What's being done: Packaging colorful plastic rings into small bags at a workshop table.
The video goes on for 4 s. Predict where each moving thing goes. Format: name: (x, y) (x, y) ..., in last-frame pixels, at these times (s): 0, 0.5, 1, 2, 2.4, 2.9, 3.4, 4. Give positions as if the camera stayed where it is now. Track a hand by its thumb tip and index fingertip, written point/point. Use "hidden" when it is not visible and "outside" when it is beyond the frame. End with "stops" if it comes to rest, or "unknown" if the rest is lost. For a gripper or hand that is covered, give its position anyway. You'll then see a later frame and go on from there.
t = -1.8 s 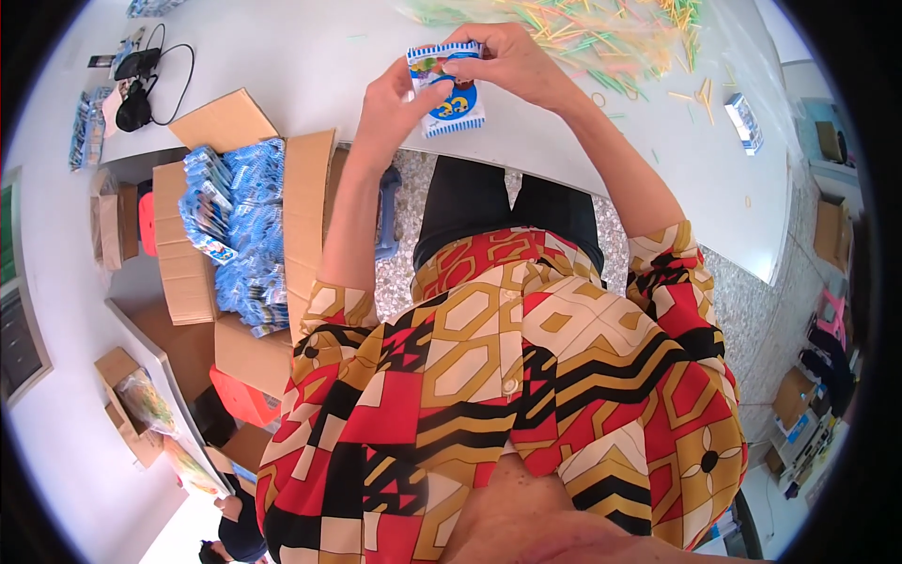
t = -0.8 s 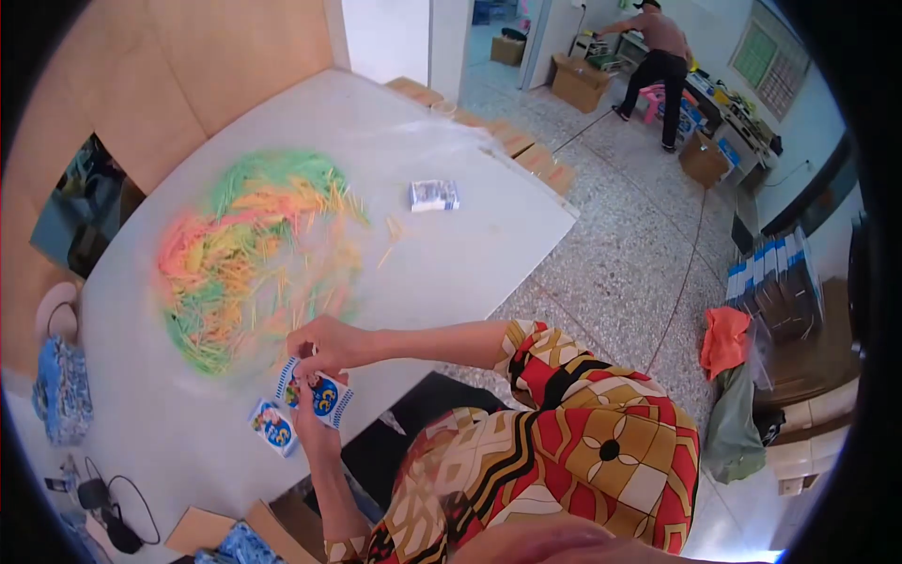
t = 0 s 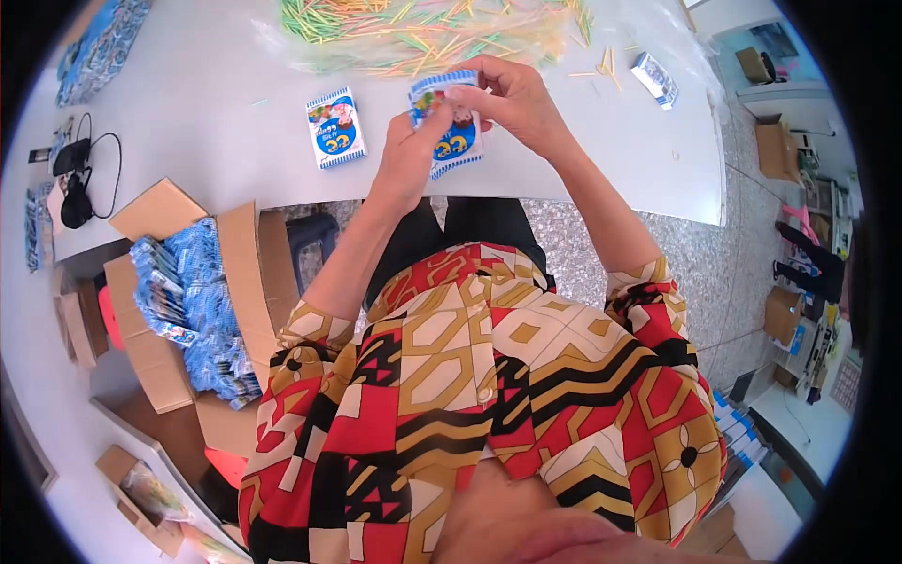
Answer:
bunch of blue and white packets: (447, 123) (450, 141) (435, 128) (425, 83) (407, 61) (417, 65) (406, 29) (372, 28)
large clear bag of colorful sticks: (423, 28) (423, 28) (423, 28) (435, 1) (429, 12) outside outside (403, 3)
left hand: (441, 103)/(463, 103) (446, 120)/(456, 111) (437, 116)/(435, 109) (410, 85)/(409, 68) (402, 62)/(399, 50) (414, 60)/(415, 42) (388, 31)/(391, 21) (376, 24)/(369, 16)
right hand: (455, 89)/(448, 86) (457, 115)/(449, 103) (470, 106)/(468, 101) (581, 3)/outside (538, 62)/(523, 24) outside outside (523, 87)/(518, 69)

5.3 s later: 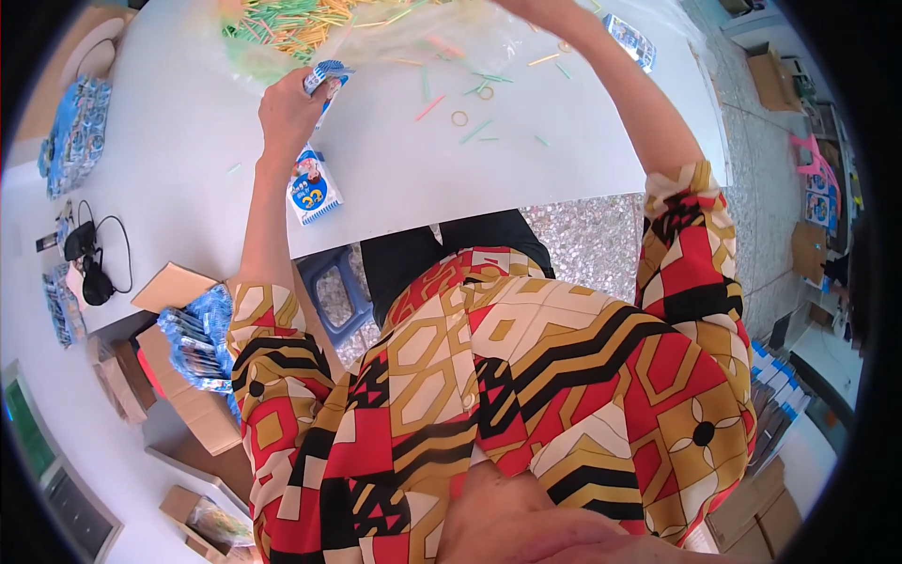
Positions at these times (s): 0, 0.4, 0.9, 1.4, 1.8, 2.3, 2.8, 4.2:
bunch of blue and white packets: (327, 83) (332, 85) (332, 94) (317, 108) (290, 106) (263, 103) (330, 99) (353, 113)
large clear bag of colorful sticks: (345, 28) (344, 40) (328, 38) outside outside outside outside outside
left hand: (329, 82)/(321, 77) (336, 90)/(325, 85) (339, 98)/(327, 91) (315, 115)/(309, 109) (279, 114)/(276, 104) (237, 106)/(242, 104) (305, 104)/(313, 93) (354, 117)/(352, 111)
right hand: outside (433, 85)/(420, 85) (424, 81)/(416, 77) (458, 47)/(433, 25) (458, 42)/(442, 32) (480, 60)/(451, 44) (457, 37)/(434, 24) (520, 37)/(504, 21)

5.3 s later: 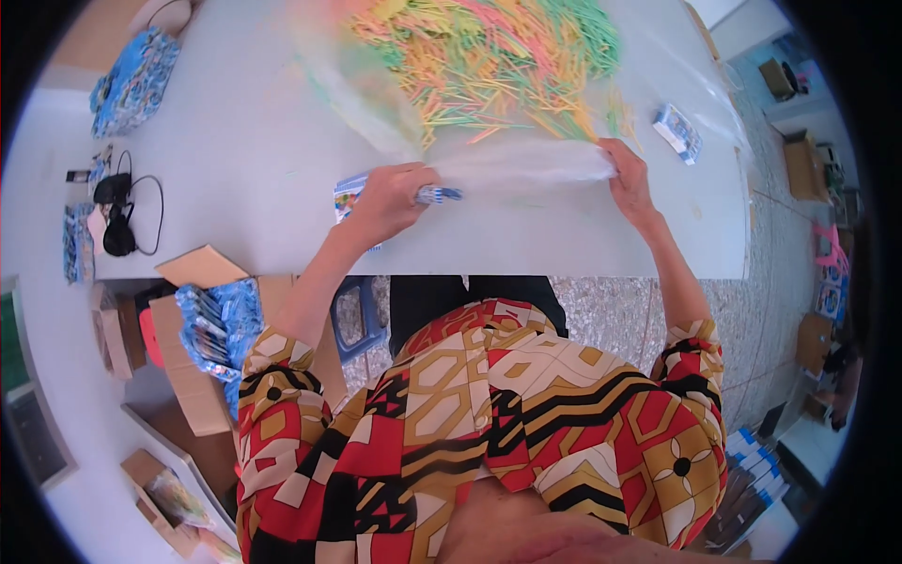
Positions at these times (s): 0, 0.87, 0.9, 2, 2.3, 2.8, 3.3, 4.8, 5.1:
bunch of blue and white packets: (437, 195) (474, 200) (469, 198) (336, 144) (328, 140) (381, 156) (423, 217) (398, 206) (400, 213)
large clear bag of colorful sticks: (476, 78) (466, 92) (466, 91) (474, 106) (468, 111) (457, 112) stops
left hand: (425, 197)/(430, 187) (470, 213)/(472, 199) (464, 211)/(467, 196) (346, 141)/(334, 136) (336, 134)/(331, 129) (388, 142)/(384, 132) (431, 207)/(424, 187) (407, 184)/(415, 189) (403, 192)/(410, 200)
right hand: (620, 178)/(596, 144) (630, 188)/(610, 141) (622, 179)/(605, 130) (425, 181)/(396, 165) (419, 177)/(398, 154) (438, 139)/(432, 126) (437, 189)/(440, 185) (471, 159)/(465, 157) (460, 171)/(456, 169)

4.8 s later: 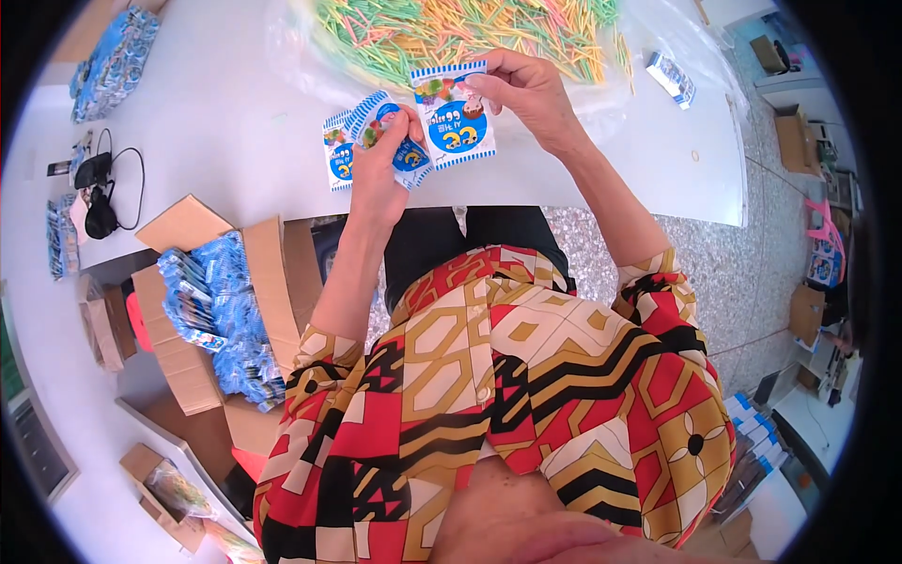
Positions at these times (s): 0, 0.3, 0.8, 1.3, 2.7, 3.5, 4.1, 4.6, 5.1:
bunch of blue and white packets: (390, 137) (392, 144) (396, 130) (394, 136) (414, 129) (229, 66) outside outside outside
single blue and white packet: (454, 116) (447, 128) (451, 138) (455, 145) (468, 136) (235, 46) outside hidden hidden
large clear bag of colorful sticks: (465, 35) (465, 35) (465, 35) (465, 35) (465, 35) (465, 35) outside outside outside
left hand: (400, 112)/(409, 118) (396, 120)/(404, 130) (439, 131)/(429, 116) (449, 138)/(438, 122) (454, 130)/(444, 132) (242, 51)/(232, 44) outside outside outside
right hand: (472, 83)/(465, 82) (460, 96)/(455, 95) (452, 105)/(448, 104) (456, 120)/(447, 108) (472, 118)/(464, 108) (550, 111)/(550, 85) (579, 99)/(618, 93) (587, 95)/(635, 87) (561, 57)/(612, 45)

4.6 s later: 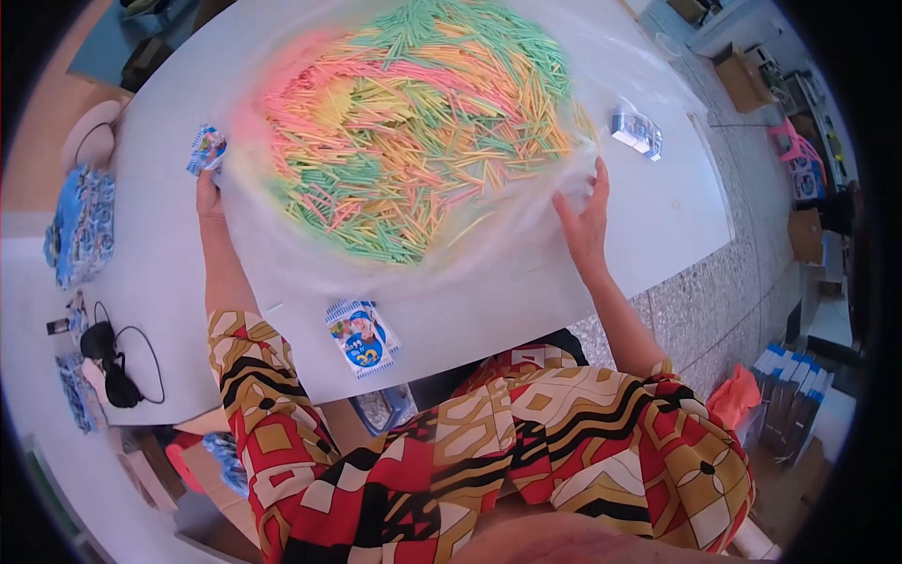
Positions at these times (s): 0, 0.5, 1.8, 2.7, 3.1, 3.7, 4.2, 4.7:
bunch of blue and white packets: (206, 152) (212, 145) hidden (226, 238) (241, 253) (248, 274) (205, 262) (258, 269)
single blue and white packet: hidden hidden hidden hidden hidden hidden (219, 253) (282, 251)
large clear bag of colorful sticks: (416, 134) (403, 134) (379, 131) (333, 100) (323, 111) (309, 183) (310, 187) (288, 208)
left hand: (217, 146)/(227, 132) (244, 152)/(272, 145) unknown
right hand: (557, 193)/(598, 163) (523, 158)/(568, 126) (490, 76)/(508, 48) (424, 31)/outside (400, 33)/outside (356, 62)/(353, 17) (281, 252)/(280, 240) (378, 253)/(357, 230)

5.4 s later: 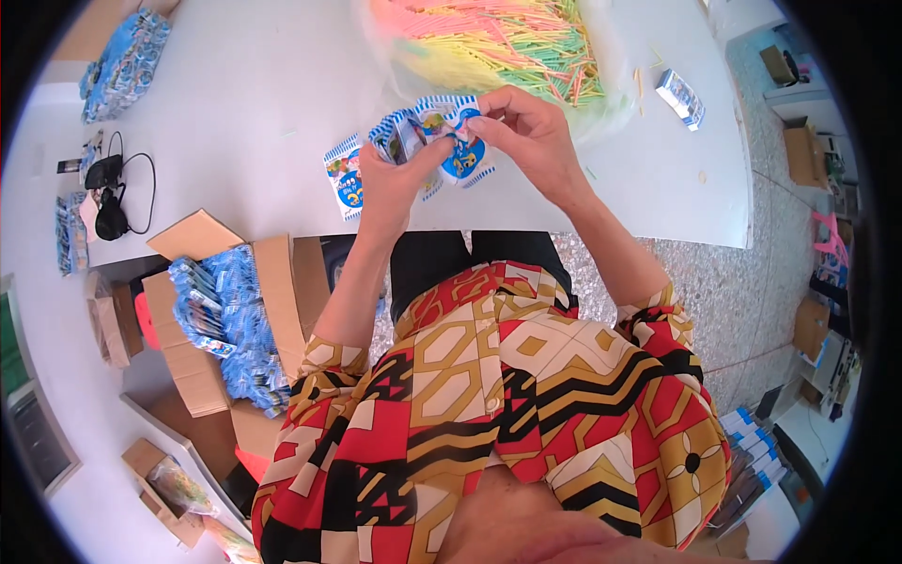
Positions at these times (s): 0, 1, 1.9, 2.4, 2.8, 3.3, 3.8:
bunch of blue and white packets: (400, 144) (377, 139) (381, 136) (402, 144) (412, 148) (399, 156) (410, 159)
single blue and white packet: (459, 141) (433, 134) (439, 131) (460, 141) (465, 145) (461, 151) (468, 154)
bunch of pink sticks: hidden hidden (481, 17) (488, 69) (495, 93) (505, 88) (512, 105)
left hand: (449, 142)/(441, 126) (419, 135)/(415, 125) (426, 127)/(421, 125) (444, 138)/(437, 140) (452, 142)/(443, 133) (447, 152)/(440, 134) (455, 157)/(449, 137)
right hand: (471, 130)/(464, 119) (444, 19)/(440, 17) (481, 6)/(482, 12) (479, 80)/(477, 82) (486, 106)/(481, 98) (517, 117)/(510, 114) (528, 142)/(516, 131)

